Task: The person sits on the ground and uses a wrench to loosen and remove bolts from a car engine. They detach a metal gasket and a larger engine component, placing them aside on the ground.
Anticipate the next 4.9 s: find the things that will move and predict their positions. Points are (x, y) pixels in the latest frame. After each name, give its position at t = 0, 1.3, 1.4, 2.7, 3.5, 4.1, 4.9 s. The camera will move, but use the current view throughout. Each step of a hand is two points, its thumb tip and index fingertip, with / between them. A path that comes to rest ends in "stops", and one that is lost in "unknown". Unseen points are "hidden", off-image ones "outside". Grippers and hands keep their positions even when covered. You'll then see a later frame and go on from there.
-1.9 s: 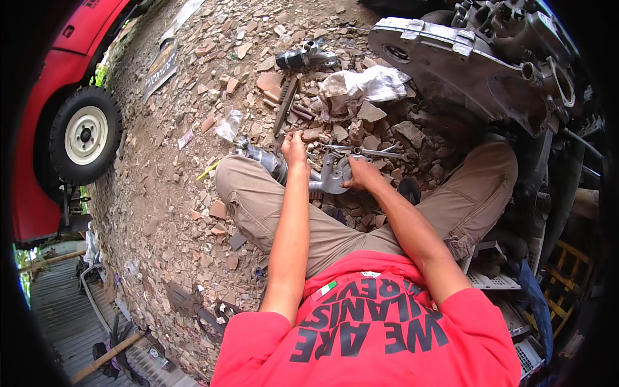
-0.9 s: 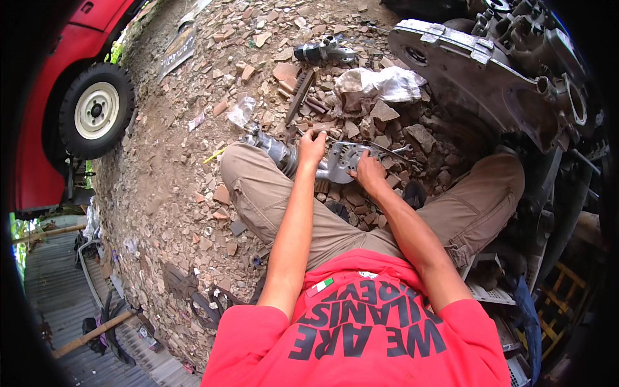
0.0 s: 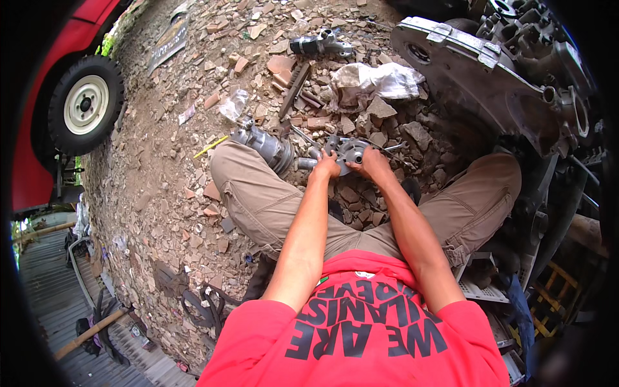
gray metal water pump housing: (346, 155) (348, 157) (348, 157) (350, 158) (346, 167) (342, 148) (338, 144)
left hand: (335, 169)/(333, 150) (338, 134)/(341, 149) (338, 134)/(340, 147) (336, 133)/(344, 147) (331, 154)/(325, 152) (309, 137)/(314, 135) (289, 136)/(312, 126)
right hand: (347, 168)/(367, 152) (348, 131)/(360, 138) (349, 130)/(359, 137) (347, 151)/(359, 152) (370, 132)/(364, 147) (357, 128)/(352, 121) (342, 156)/(349, 130)

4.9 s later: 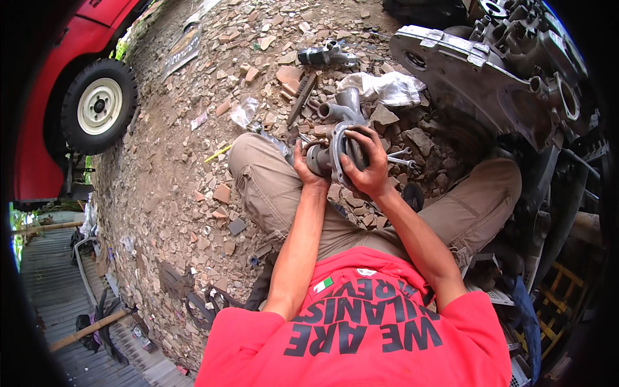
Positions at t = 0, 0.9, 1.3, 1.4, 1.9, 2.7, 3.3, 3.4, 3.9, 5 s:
gray metal water pump housing: (340, 147) (353, 174) (344, 64) (342, 57) (362, 138) (374, 159) (363, 142) (367, 143) (385, 140) (374, 147)
left hand: (295, 140)/(317, 131) (318, 148)/(327, 154) (274, 37)/(292, 42) (258, 26)/(280, 29) (316, 105)/(323, 109) (341, 114)/(346, 123) (396, 168)/(411, 129) (398, 171)/(415, 132) (359, 165)/(387, 91) (371, 105)/(353, 94)
right hand: (343, 156)/(349, 132) (372, 153)/(351, 156) (374, 40)/(344, 44) (384, 30)/(347, 31) (384, 108)/(362, 112) (396, 133)/(366, 133) (348, 155)/(355, 117) (353, 158)/(359, 118) (366, 161)/(376, 115) (375, 132)/(359, 128)

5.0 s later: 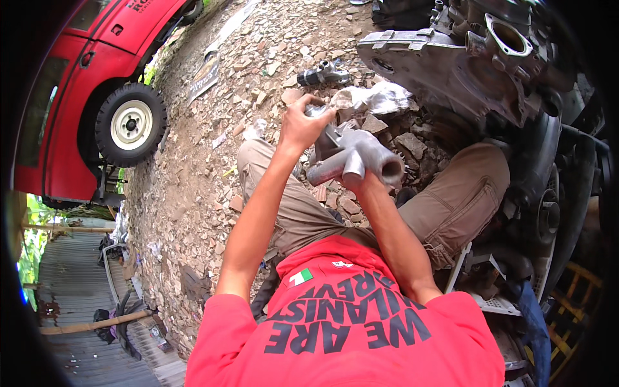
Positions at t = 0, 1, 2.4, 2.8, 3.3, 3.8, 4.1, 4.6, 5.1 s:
gray metal water pump housing: (346, 150) (321, 130) (340, 157) (342, 175) (327, 163) (330, 170) (333, 171) (332, 172) (344, 164)
left hand: (334, 112)/(322, 106) (294, 116)/(312, 109) (373, 143)/(364, 114) (375, 163)/(375, 128) (346, 131)/(332, 124) (341, 136)/(325, 140) (341, 138)/(325, 143) (336, 137)/(322, 147) (340, 128)/(323, 143)
right hand: (348, 137)/(334, 135) (365, 125)/(349, 109) (350, 143)/(348, 127) (369, 144)/(346, 134) (344, 157)/(321, 149) (350, 163)/(329, 154) (352, 163)/(331, 155) (351, 159)/(324, 156) (368, 149)/(345, 143)

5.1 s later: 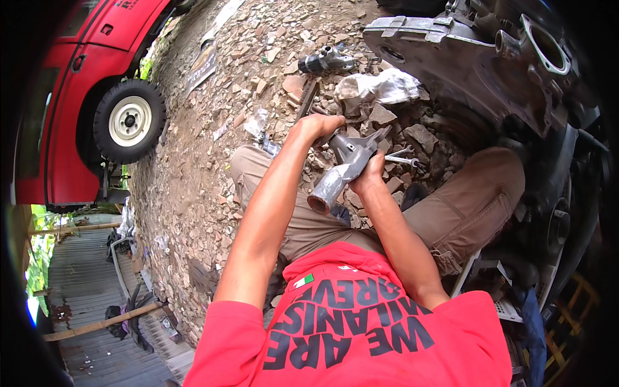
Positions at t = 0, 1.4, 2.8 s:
gray metal water pump housing: (350, 160) (373, 131) (329, 143)
left hand: (345, 122)/(327, 137) (373, 105)/(343, 106) (324, 137)/(356, 127)
right hand: (376, 144)/(351, 137) (400, 127)/(377, 112) (303, 158)/(297, 111)

